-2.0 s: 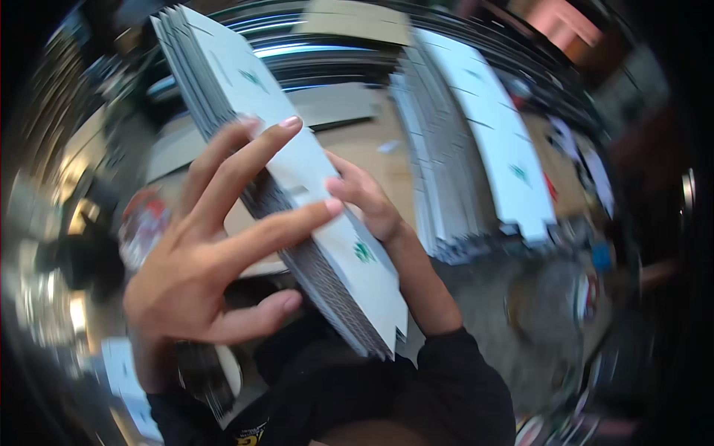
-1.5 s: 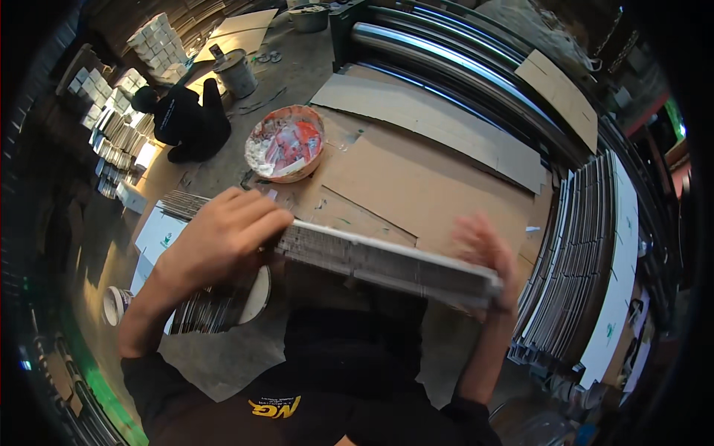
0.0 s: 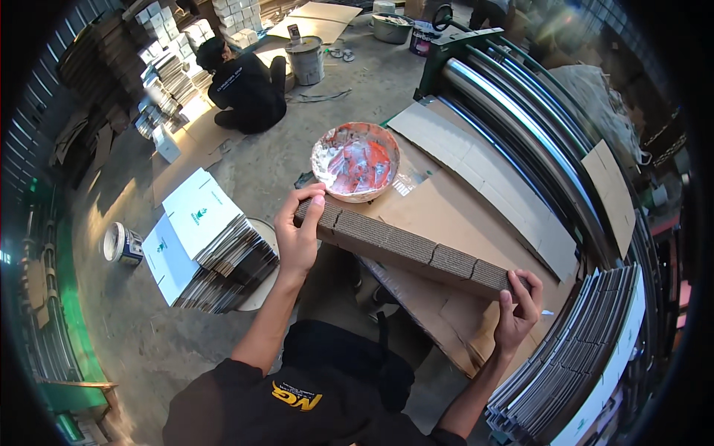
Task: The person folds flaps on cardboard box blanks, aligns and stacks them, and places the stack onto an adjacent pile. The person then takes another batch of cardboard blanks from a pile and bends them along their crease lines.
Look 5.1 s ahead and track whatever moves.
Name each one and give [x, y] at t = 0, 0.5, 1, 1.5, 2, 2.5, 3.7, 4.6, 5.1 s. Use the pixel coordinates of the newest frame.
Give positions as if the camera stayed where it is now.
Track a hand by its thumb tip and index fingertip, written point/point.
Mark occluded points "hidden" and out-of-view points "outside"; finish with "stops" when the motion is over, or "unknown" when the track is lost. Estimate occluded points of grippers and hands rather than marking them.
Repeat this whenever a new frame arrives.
bundle of flat cardboard box blanks: [406, 250] [402, 247] [413, 247] [412, 251] [416, 247] [419, 249] [423, 249] [431, 252] [432, 253]
left hand: [319, 199]/[321, 193] [436, 261]/[455, 241] [440, 252]/[450, 237] [442, 251]/[452, 235] [441, 249]/[451, 234] [442, 245]/[448, 236] [443, 237]/[446, 232] [443, 234]/[439, 234] [443, 232]/[433, 233]
right hand: [501, 290]/[511, 274] [504, 285]/[512, 272] [446, 281]/[455, 264] [457, 271]/[458, 261] [454, 276]/[461, 262] [455, 277]/[465, 261] [465, 279]/[480, 265] [471, 281]/[494, 260] [474, 283]/[497, 260]

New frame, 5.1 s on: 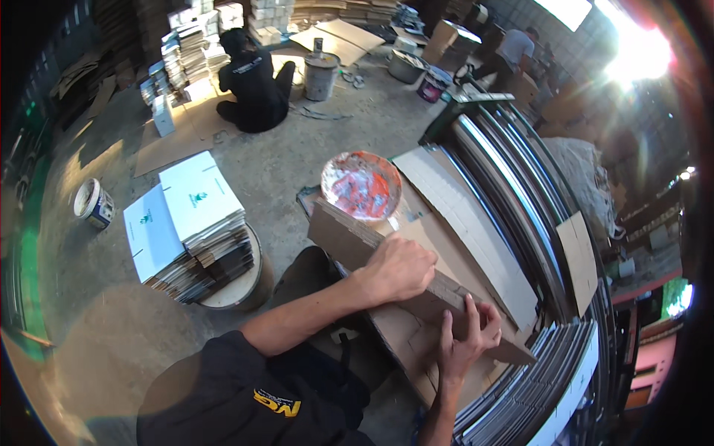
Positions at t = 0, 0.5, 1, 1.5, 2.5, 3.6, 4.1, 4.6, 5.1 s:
bundle of flat cardboard box blanks: [415, 284] [414, 288] [400, 277] [392, 275] [394, 276] [400, 277] stops
left hand: [431, 267]/[420, 267] [431, 267]/[420, 267] [405, 243]/[397, 244] [401, 243]/[395, 244] [402, 243]/[396, 244] [403, 243]/[395, 244] [403, 243]/[395, 243] [401, 256]/[394, 250] [404, 263]/[401, 247]
right hand: [446, 317]/[471, 300] [450, 317]/[476, 299] [430, 300]/[450, 279] [431, 300]/[450, 278] [427, 302]/[450, 285] [435, 303]/[462, 283] [435, 301]/[462, 282] [432, 301]/[461, 286] [431, 299]/[456, 291]

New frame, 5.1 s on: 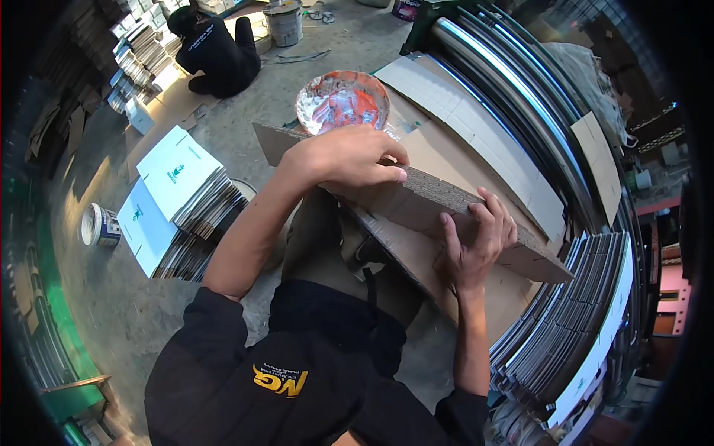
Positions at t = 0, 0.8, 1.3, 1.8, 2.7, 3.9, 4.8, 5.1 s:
right hand: [447, 216]/[474, 203] [455, 228]/[470, 216] [454, 220]/[469, 205] [451, 223]/[466, 202] [446, 227]/[464, 210] [442, 220]/[461, 200] [441, 222]/[461, 212] [440, 218]/[460, 207]

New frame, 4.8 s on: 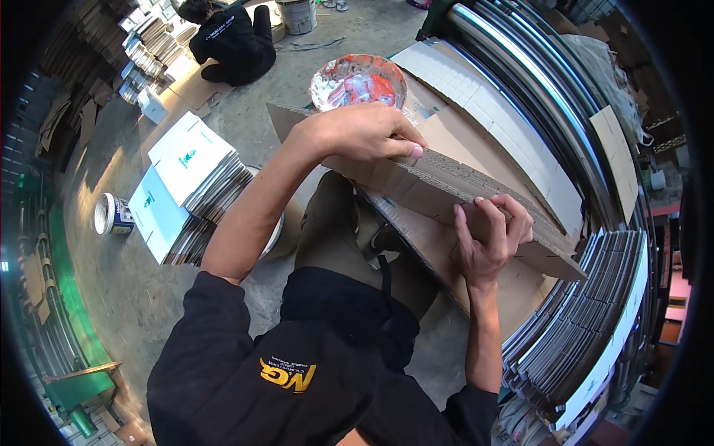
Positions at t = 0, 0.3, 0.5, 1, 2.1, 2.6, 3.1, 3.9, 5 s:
bundle of flat cardboard box blanks: [424, 186] [424, 186] [422, 185] [422, 184] [421, 186] [428, 187] [438, 193] [443, 175] [488, 109]
left hand: [419, 154]/[418, 146] [419, 154]/[418, 145] [418, 154]/[416, 147] [417, 150]/[412, 148] [419, 155]/[415, 149] [419, 155]/[414, 151] [407, 150]/[411, 145] [333, 224]/[338, 223] [331, 228]/[331, 228]
right hand: [459, 209]/[480, 199] [458, 205]/[479, 193] [459, 204]/[481, 185] [451, 204]/[478, 180] [448, 202]/[474, 180] [450, 197]/[476, 172] [432, 199]/[467, 172] [454, 180]/[495, 162] [492, 90]/[506, 109]

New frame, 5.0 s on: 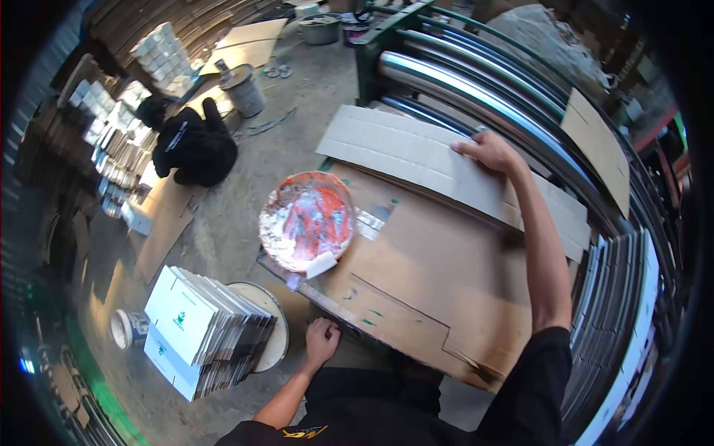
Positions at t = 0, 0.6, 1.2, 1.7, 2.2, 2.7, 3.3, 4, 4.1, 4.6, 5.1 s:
bundle of flat cardboard box blanks: hidden hidden hidden [623, 377] [629, 355] [641, 370] hidden [524, 416] [516, 405] [435, 382] [409, 344]
left hand: [334, 329]/[334, 329] [337, 328]/[336, 326] [354, 340]/[354, 337] [587, 416]/[626, 372] [612, 388]/[635, 331] [616, 406]/[651, 346] unknown
right hand: [451, 146]/[472, 156] [452, 150]/[472, 152] [566, 122]/[566, 96] [646, 334]/[655, 316] [640, 333]/[653, 313] [653, 344]/[665, 324] unknown

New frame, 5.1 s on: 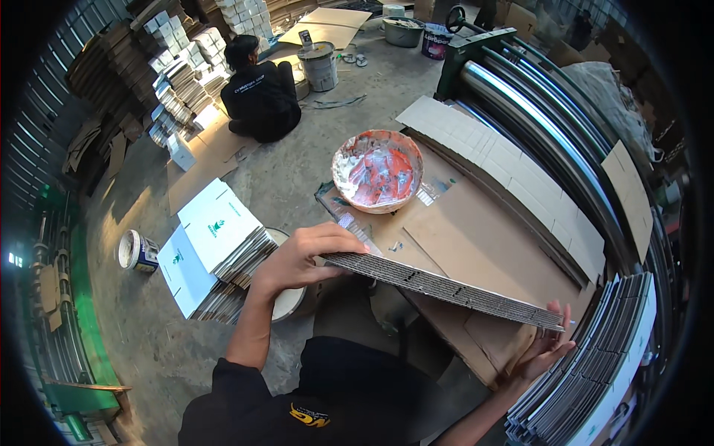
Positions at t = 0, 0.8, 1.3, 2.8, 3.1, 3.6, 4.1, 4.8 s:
bundle of flat cardboard box blanks: [448, 291] [430, 276] [441, 282] [449, 205] [432, 286] [433, 284] [448, 278] [440, 260]
left hand: [343, 270]/[363, 248] [335, 264]/[319, 206] [395, 265]/[394, 159] [386, 269]/[366, 205] [303, 246]/[298, 199] [346, 236]/[351, 245] [331, 202]/[341, 219] [476, 260]/[483, 237]
right hand: [574, 340]/[563, 308] [557, 303]/[543, 296] [558, 296]/[548, 293] [505, 318]/[536, 291] [488, 313]/[491, 290] [508, 327]/[543, 285] [568, 295]/[561, 286] [556, 269]/[551, 257]

